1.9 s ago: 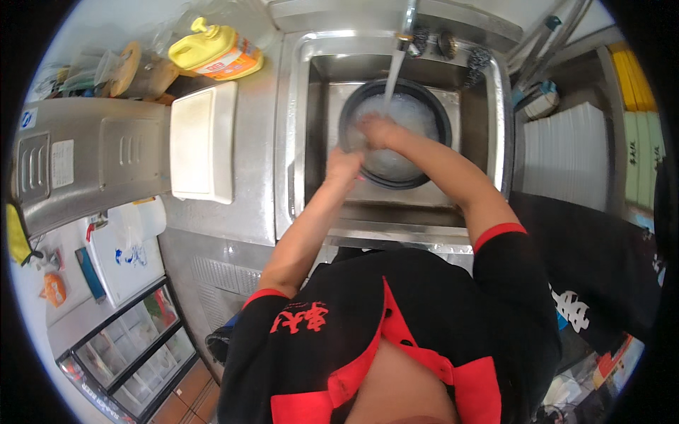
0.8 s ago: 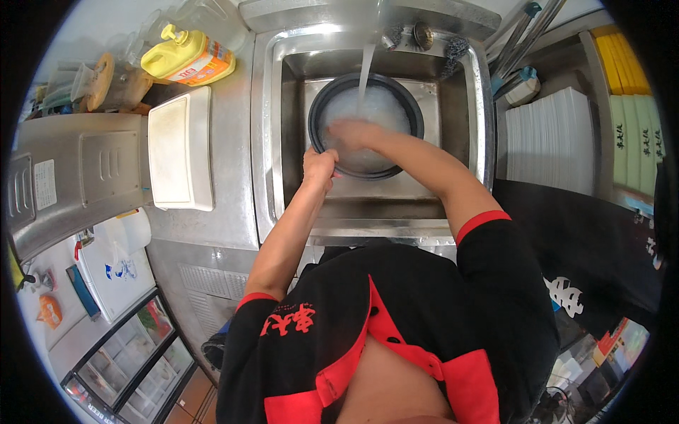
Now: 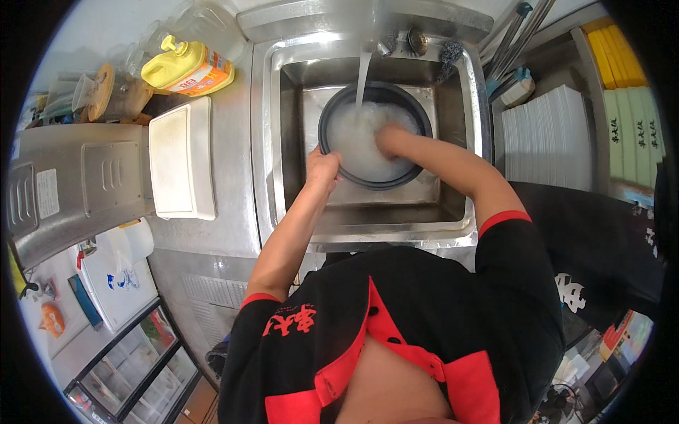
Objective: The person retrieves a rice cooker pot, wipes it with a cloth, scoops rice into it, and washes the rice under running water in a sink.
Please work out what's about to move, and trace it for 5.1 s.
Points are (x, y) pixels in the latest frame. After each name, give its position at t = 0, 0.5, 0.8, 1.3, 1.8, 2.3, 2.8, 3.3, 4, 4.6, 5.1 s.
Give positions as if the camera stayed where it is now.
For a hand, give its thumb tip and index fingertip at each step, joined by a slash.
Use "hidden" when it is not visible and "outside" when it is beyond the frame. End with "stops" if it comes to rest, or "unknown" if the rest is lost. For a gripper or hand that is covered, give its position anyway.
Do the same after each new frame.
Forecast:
black rice cooker pot with rice: (375, 136) (368, 135) (369, 138) (371, 141) (378, 137) (371, 136) (368, 141) (353, 153) (333, 182) (324, 190) (326, 191)
left hand: (339, 158)/(339, 146) (334, 159)/(334, 149) (335, 163)/(335, 154) (336, 163)/(336, 156) (341, 161)/(342, 153) (337, 161)/(337, 152) (332, 165)/(332, 157) (316, 176)/(316, 168) (283, 204)/(283, 196) (273, 215)/(271, 203) (274, 215)/(269, 198)
right hand: (385, 154)/(380, 145) (381, 145)/(383, 138) (347, 173)/(338, 166) (356, 177)/(350, 172) (365, 174)/(356, 168) (385, 149)/(369, 150) (371, 55)/(374, 52) (398, 159)/(393, 156) (378, 211)/(370, 194) (367, 215)/(361, 206) (367, 216)/(364, 212)

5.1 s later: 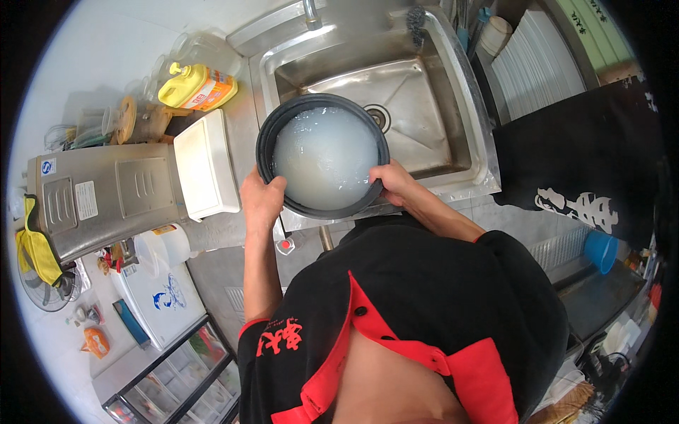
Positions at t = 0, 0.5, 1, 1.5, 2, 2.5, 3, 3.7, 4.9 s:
black rice cooker pot with rice: (323, 156) (321, 157) (321, 159) (322, 157) (320, 155) (319, 153) (319, 153) (321, 151) (315, 137)
left hand: (277, 180)/(274, 169) (276, 180)/(270, 165) (276, 180)/(269, 163) (276, 179)/(268, 156) (275, 176)/(266, 148) (274, 173)/(266, 143) (276, 171)/(263, 141) (280, 167)/(266, 134) (347, 376)/(349, 398)

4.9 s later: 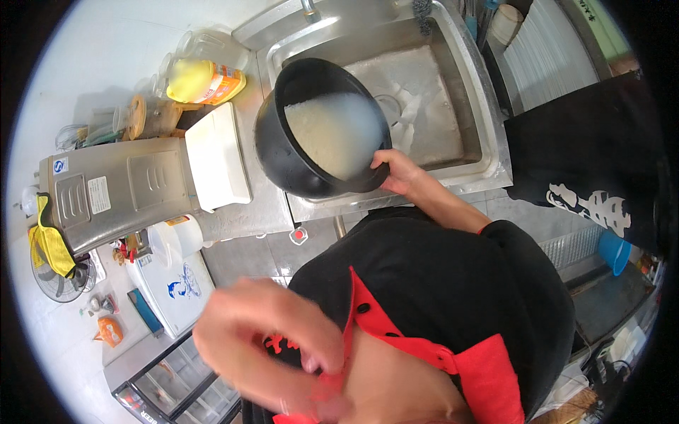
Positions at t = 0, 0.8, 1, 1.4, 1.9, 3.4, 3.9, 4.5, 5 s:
black rice cooker pot with rice: (321, 128) (325, 123) (322, 125) (322, 121) (319, 119) (318, 119) (319, 116) stops
left hand: (319, 374)/(319, 395) (379, 419)/outside (377, 420)/outside outside outside outside outside (361, 401)/outside (329, 353)/(333, 363)
right hand: (370, 165)/(367, 160) (374, 162)/(366, 156) (372, 163)/(364, 157) (371, 163)/(360, 156) (370, 162)/(359, 156) (371, 160)/(348, 153) stops

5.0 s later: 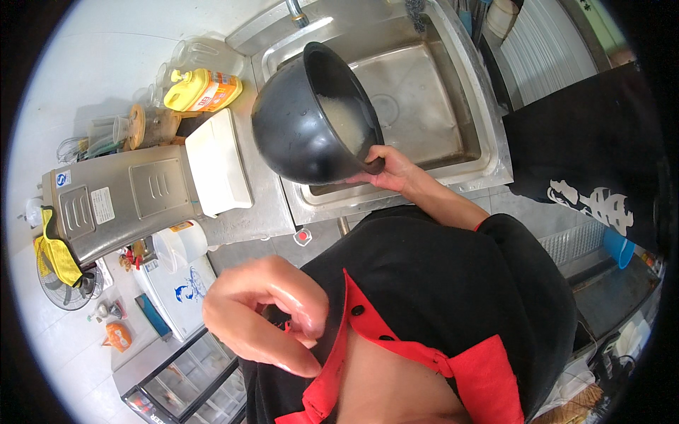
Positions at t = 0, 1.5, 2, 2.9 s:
black rice cooker pot with rice: (316, 114) (328, 105) (312, 100) (352, 88)
left hand: (315, 356)/(318, 365) (307, 134)/(317, 139) (301, 138)/(302, 133) (341, 119)/(341, 116)
right hand: (370, 158)/(349, 151) (374, 112)/(369, 103) (339, 33)/(344, 26) (388, 100)/(380, 94)

